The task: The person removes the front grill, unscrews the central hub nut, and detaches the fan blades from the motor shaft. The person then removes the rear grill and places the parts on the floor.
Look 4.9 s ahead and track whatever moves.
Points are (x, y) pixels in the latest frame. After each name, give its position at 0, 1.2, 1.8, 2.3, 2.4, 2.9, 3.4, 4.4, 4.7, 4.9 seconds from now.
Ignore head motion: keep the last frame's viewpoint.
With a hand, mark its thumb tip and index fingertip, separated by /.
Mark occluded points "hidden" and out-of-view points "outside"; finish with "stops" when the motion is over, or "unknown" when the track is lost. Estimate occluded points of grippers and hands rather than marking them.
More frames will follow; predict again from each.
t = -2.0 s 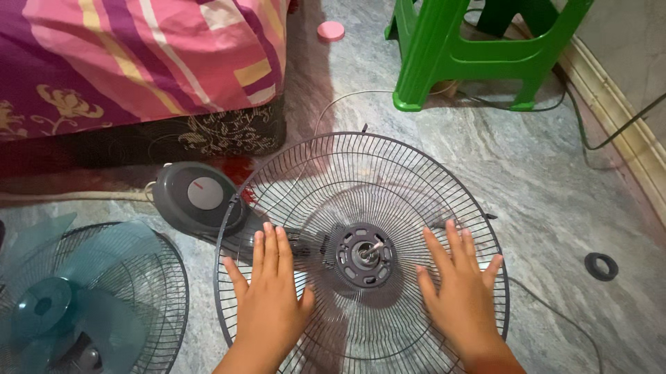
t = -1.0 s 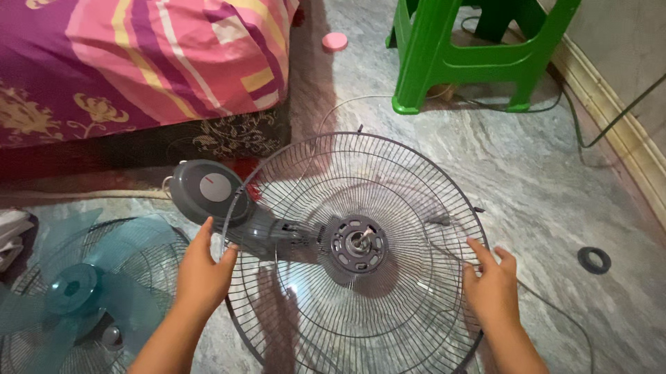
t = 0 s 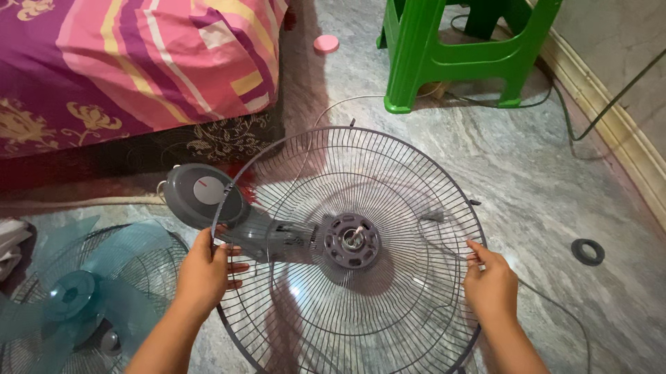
dark gray wire rear fan grill: (352, 241) (366, 216) (413, 170) (476, 140) (477, 143) (470, 167) (464, 167) (465, 176) stops
left hand: (226, 245)/(228, 229) (220, 219)/(223, 202) (278, 159)/(275, 154) (374, 112)/(373, 112) (378, 116)/(373, 114) (385, 144)/(381, 145) (385, 146)/(380, 145) (397, 148)/(395, 133) (351, 192)/(357, 182) (346, 227)/(350, 204)
right hand: (471, 262)/(469, 243) (503, 241)/(502, 217) (558, 193)/(556, 182) (612, 170)/(612, 166) (607, 172)/(609, 166) (585, 182)/(587, 177) (578, 177)/(581, 171) (539, 175)/(556, 151) (445, 201)/(442, 189) (405, 223)/(397, 206)

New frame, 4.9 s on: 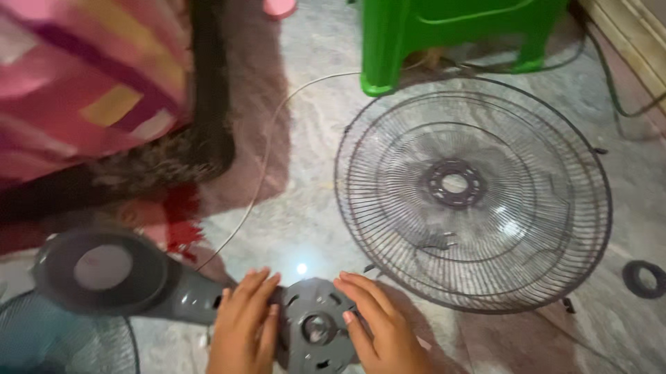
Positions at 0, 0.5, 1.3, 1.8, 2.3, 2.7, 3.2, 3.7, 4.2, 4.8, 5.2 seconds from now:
dark gray wire rear fan grill: (456, 184) (456, 184) (456, 184) (456, 184) (456, 184) (456, 184) (456, 184) (456, 184) (441, 185) (436, 187) (430, 168)
left hand: (271, 310)/(274, 277) (271, 318)/(268, 279) (267, 317)/(266, 278) (266, 319)/(266, 281) (254, 323)/(255, 282) (278, 268)/(274, 227) (347, 208)/(342, 167) (351, 190)/(325, 151) (335, 194)/(326, 170) (325, 193)/(313, 171) (270, 188)/(267, 148)
right hand: (347, 315)/(337, 285) (319, 336)/(311, 318) (312, 336)/(311, 313) (334, 330)/(337, 289) (344, 335)/(342, 293) (404, 305)/(414, 267) (560, 259)/(583, 226) (601, 243)/(622, 216) (602, 251)/(641, 221) (603, 274)/(620, 246) (636, 275)/(653, 247)

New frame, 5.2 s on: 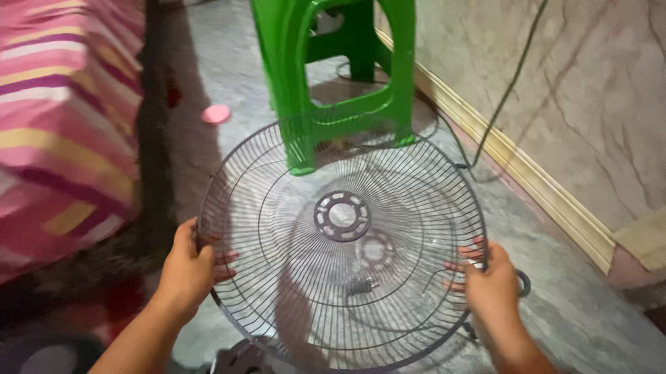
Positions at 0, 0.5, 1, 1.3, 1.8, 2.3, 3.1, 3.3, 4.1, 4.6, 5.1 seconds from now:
dark gray wire rear fan grill: (341, 216) (287, 254) (264, 307) (261, 328) (267, 346) (271, 351) stops
left hand: (210, 247)/(206, 221) (73, 358)/(64, 325) outside outside outside outside outside outside outside outside outside
right hand: (465, 260)/(470, 240) (446, 302)/(446, 271) (433, 359)/(430, 322) outside/(427, 346) outside/(418, 367) outside/(409, 365) outside/(398, 362) outside/(397, 360) outside/(402, 369) outside outside

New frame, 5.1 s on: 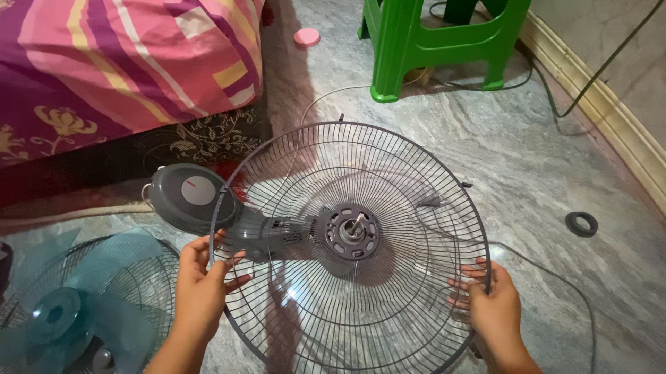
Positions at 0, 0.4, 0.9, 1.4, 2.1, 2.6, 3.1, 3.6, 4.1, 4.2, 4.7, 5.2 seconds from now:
dark gray wire rear fan grill: (353, 232) (352, 231) (352, 232) (373, 229) stops
dark plastic ring nut: (581, 223) (581, 223) (581, 223) (581, 223) (581, 223) (581, 223) (581, 223) (548, 206) (554, 205) (555, 205) (554, 191) (482, 188)
left hand: (225, 261)/(215, 240) (224, 262)/(215, 239) (229, 256)/(203, 226) (293, 244)/(255, 196) (485, 181)/(480, 123) (559, 194)/(577, 155) (545, 200)/(560, 176) (561, 197)/(557, 174) (560, 202)/(560, 177) (554, 208)/(558, 181) (567, 219)/(564, 166) (491, 230)/(480, 168)
right hand: (475, 283)/(478, 261) (470, 282)/(476, 261) (473, 280)/(487, 260) (473, 264)/(502, 231) (558, 226)/(592, 197) (588, 206)/(624, 187) (572, 192)/(609, 176) (564, 193)/(591, 181) (569, 196)/(592, 181) (572, 196)/(594, 178) (581, 185)/(607, 159) (509, 188)/(528, 154)

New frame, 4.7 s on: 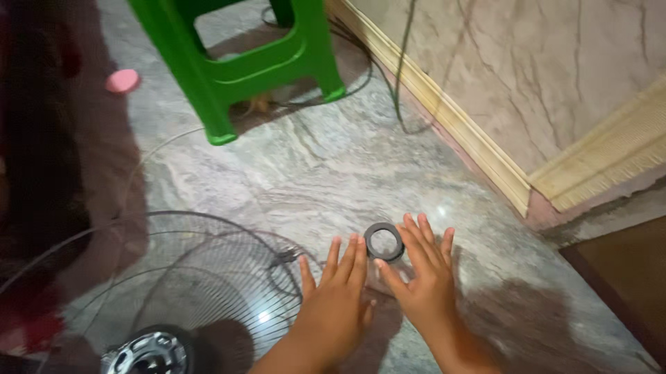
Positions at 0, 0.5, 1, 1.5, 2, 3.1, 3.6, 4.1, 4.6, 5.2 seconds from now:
dark plastic ring nut: (384, 242) (286, 281) (191, 348) (196, 345) (197, 351) (195, 349) (195, 348) (197, 347) stops
left hand: (370, 309)/(360, 242) outside/(231, 303) outside outside outside outside stops
right hand: (378, 263)/(398, 228) (257, 334)/(271, 284) outside/(151, 370) outside/(154, 364) outside/(158, 364) outside/(147, 362) outside/(149, 362) outside/(152, 361) outside/(159, 353) outside/(166, 355)

